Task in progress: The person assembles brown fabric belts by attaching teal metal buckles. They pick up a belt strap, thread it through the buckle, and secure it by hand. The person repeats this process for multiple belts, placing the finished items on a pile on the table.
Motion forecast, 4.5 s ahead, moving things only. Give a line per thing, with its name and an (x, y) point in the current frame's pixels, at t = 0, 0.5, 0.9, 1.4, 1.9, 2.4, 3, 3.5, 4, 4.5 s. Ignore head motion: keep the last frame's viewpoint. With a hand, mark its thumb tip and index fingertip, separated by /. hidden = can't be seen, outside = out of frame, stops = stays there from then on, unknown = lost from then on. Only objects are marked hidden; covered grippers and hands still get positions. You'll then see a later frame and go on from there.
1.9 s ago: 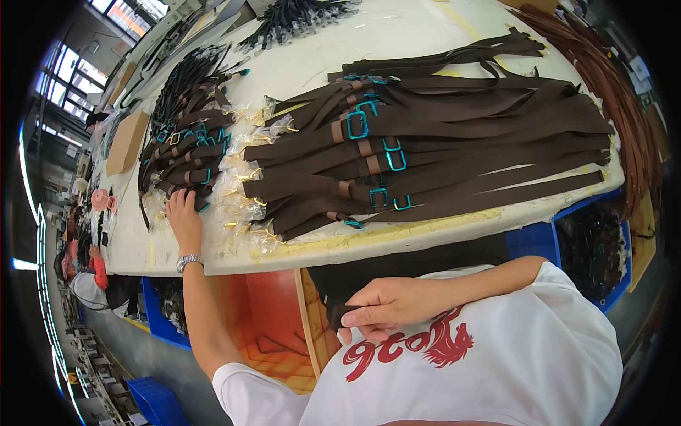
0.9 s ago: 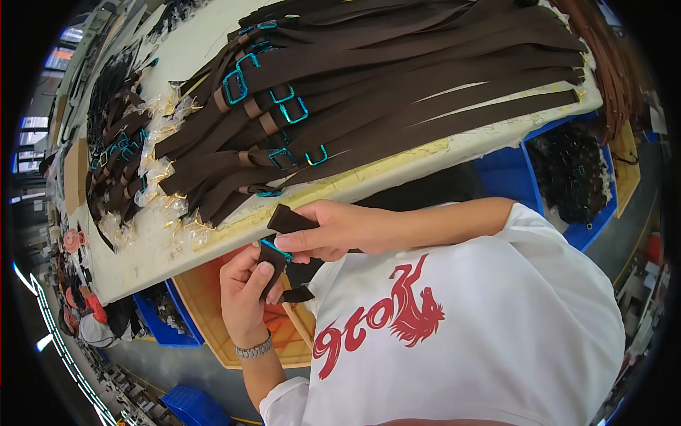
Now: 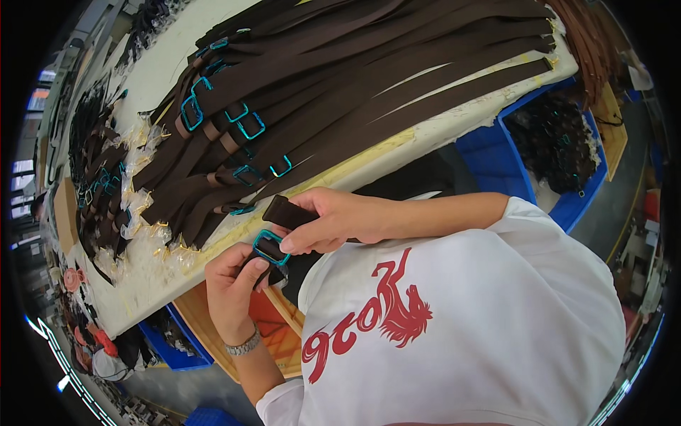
long brown fabric strap: (289, 214) (308, 209) (326, 252) (332, 272) (342, 279) (345, 285) (334, 261) (314, 258) (283, 293) (330, 279)
short brown strap with teal buckle: (270, 248) (281, 235) (277, 253) (307, 271) (319, 281) (325, 285) (315, 280) (298, 261) (289, 258) (324, 289)
left hand: (264, 262)/(265, 258) (301, 248)/(268, 216) (286, 268)/(260, 232) (320, 292)/(300, 250) (330, 299)/(311, 263) (334, 305)/(318, 269) (324, 295)/(304, 258) (249, 291)/(241, 280) (240, 314)/(242, 294) (277, 301)/(276, 296)
right hand: (284, 252)/(284, 242) (289, 241)/(291, 233) (305, 234)/(317, 270) (319, 274)/(345, 297) (330, 280)/(346, 299) (333, 284)/(352, 302) (320, 279)/(294, 256) (322, 269)/(313, 251) (315, 269)/(301, 251) (348, 289)/(332, 276)

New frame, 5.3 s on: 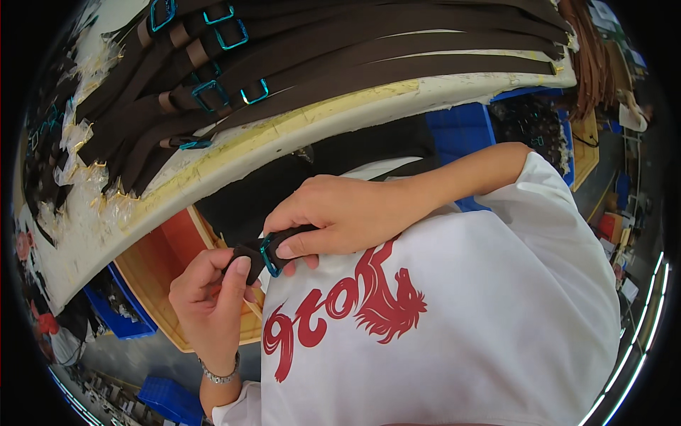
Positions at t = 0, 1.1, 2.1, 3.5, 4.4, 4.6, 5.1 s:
long brown fabric strap: (293, 236) (298, 262) (295, 235) (309, 246) (303, 265) (299, 262) (253, 246)
short brown strap with teal buckle: (270, 256) (283, 277) (271, 255) (283, 270) (292, 302) (288, 301) (247, 292)
left hand: (242, 260)/(246, 260) (274, 277)/(274, 289) (264, 262)/(262, 253) (275, 265)/(276, 256) (281, 298)/(270, 267) (275, 290)/(265, 276) (167, 290)/(184, 279)
right hand: (287, 254)/(293, 259) (313, 288)/(272, 262) (301, 275)/(267, 238) (315, 287)/(281, 254) (317, 308)/(289, 284) (314, 308)/(283, 286) (274, 223)/(271, 201)

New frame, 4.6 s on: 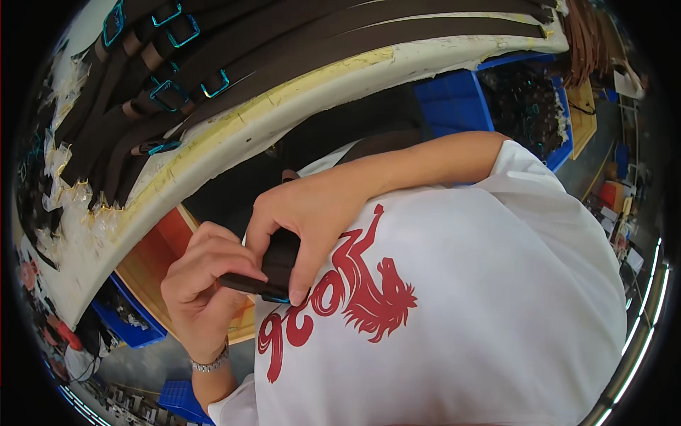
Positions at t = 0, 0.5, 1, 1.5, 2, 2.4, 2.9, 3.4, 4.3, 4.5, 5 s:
long brown fabric strap: (280, 256) (233, 242) (222, 245) (239, 250) (252, 257) (251, 253) (246, 254) (258, 244) (216, 250) (224, 252) (233, 240)
short brown strap with teal buckle: (275, 297) (231, 292) (245, 313) (253, 302) (193, 226) (197, 217) (188, 213) (204, 205) (206, 272) (215, 274) (229, 267)
left hand: (254, 288)/(243, 274) (154, 298)/(169, 285) (182, 338)/(193, 321) (212, 282)/(216, 271) (216, 254)/(221, 244) (219, 254)/(223, 245) (206, 232)/(207, 222) (214, 225)/(213, 225) (182, 287)/(204, 289) (188, 298)/(211, 299) (179, 284)/(208, 296)
right hand: (300, 302)/(269, 280) (253, 216)/(250, 193) (205, 190)/(210, 215) (186, 221)/(181, 236) (195, 254)/(205, 253) (194, 241)/(204, 240) (189, 223)/(184, 237) (201, 215)/(207, 227) (224, 271)/(218, 243) (233, 270)/(227, 252) (227, 264)/(232, 234)

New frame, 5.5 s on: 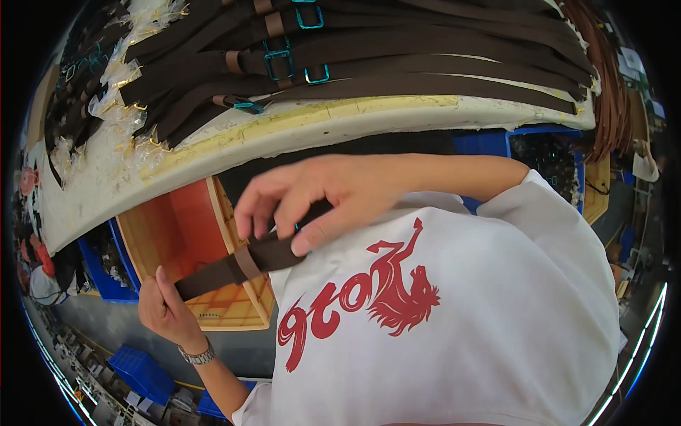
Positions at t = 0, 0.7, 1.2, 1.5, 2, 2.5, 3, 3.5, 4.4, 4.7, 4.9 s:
long brown fabric strap: (314, 215) (363, 192) (384, 177) (300, 218) (345, 251) (346, 268) (417, 181) (371, 170) (329, 1) (324, 8) outside
short brown strap with teal buckle: (255, 259) (290, 282) (285, 265) (287, 235) (304, 253) (314, 280) (320, 261) (244, 195) (183, 30) (193, 20) (200, 9)
left hand: (159, 268)/(169, 292) (285, 302)/(268, 292) (283, 281)/(282, 271) (265, 260)/(279, 249) (322, 282)/(302, 220) (331, 306)/(321, 255) (313, 301)/(292, 271) (121, 215)/(118, 238) (122, 57)/(120, 52) (122, 73)/(120, 69) (134, 61)/(134, 57)
right hand: (305, 257)/(304, 250) (321, 284)/(333, 276) (299, 254)/(317, 244) (301, 263)/(308, 253) (314, 258)/(345, 278) (372, 265)/(397, 279) (327, 290)/(334, 277) (474, 157)/(483, 175) outside outside outside

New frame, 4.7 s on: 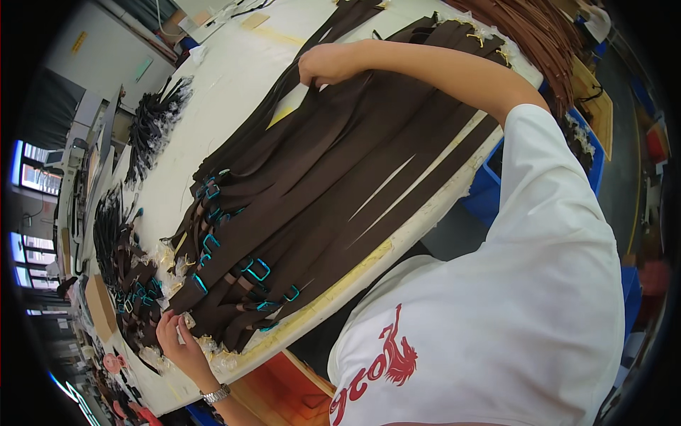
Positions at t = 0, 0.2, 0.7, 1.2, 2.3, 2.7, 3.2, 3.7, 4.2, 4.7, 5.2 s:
long brown fabric strap: hidden hidden (264, 110) (265, 100) (145, 97) (293, 324) (257, 377) (260, 396) (239, 368) (257, 352) (271, 344)
short brown strap with teal buckle: hidden hidden hidden hidden hidden hidden hidden (136, 317) (192, 391) (259, 369) (275, 365)
left hand: (178, 321)/(175, 317) (183, 317)/(181, 314) (201, 207)/(203, 191) (212, 211)/(214, 201) (100, 304)/(109, 304) (166, 372)/(182, 374) (175, 346)/(189, 340) (142, 312)/(141, 310) (199, 397)/(210, 393) (266, 374)/(259, 363) (284, 360)/(258, 348)
right hand: (321, 84)/(312, 84) (334, 83)/(325, 79) (376, 93)/(373, 88) (249, 140)/(245, 139) outside (527, 120)/(506, 102) (267, 384)/(295, 387) (274, 401)/(303, 408) (231, 372)/(245, 385) (259, 368)/(267, 368) (278, 365)/(281, 357)

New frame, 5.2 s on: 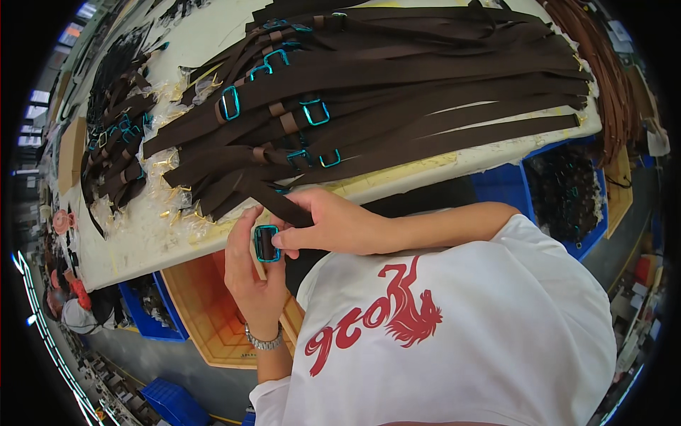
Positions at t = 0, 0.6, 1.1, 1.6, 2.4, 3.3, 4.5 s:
long brown fabric strap: (285, 208) (306, 202) (307, 222) (327, 250) (344, 273) (342, 264) (298, 270)
short brown strap with teal buckle: (267, 244) (287, 239) (257, 251) (298, 258) (325, 288) (318, 273) (307, 254)
left hand: (277, 243)/(256, 213) (309, 249)/(279, 222) (283, 266)/(243, 229) (321, 278)/(289, 239) (338, 305)/(315, 273) (330, 288)/(308, 259) (247, 285)/(270, 284)
right hand: (275, 244)/(280, 236) (299, 240)/(298, 230) (312, 211)/(306, 236) (315, 252)/(328, 268) (334, 289)/(338, 289) (332, 274)/(342, 287) (315, 277)/(300, 246)

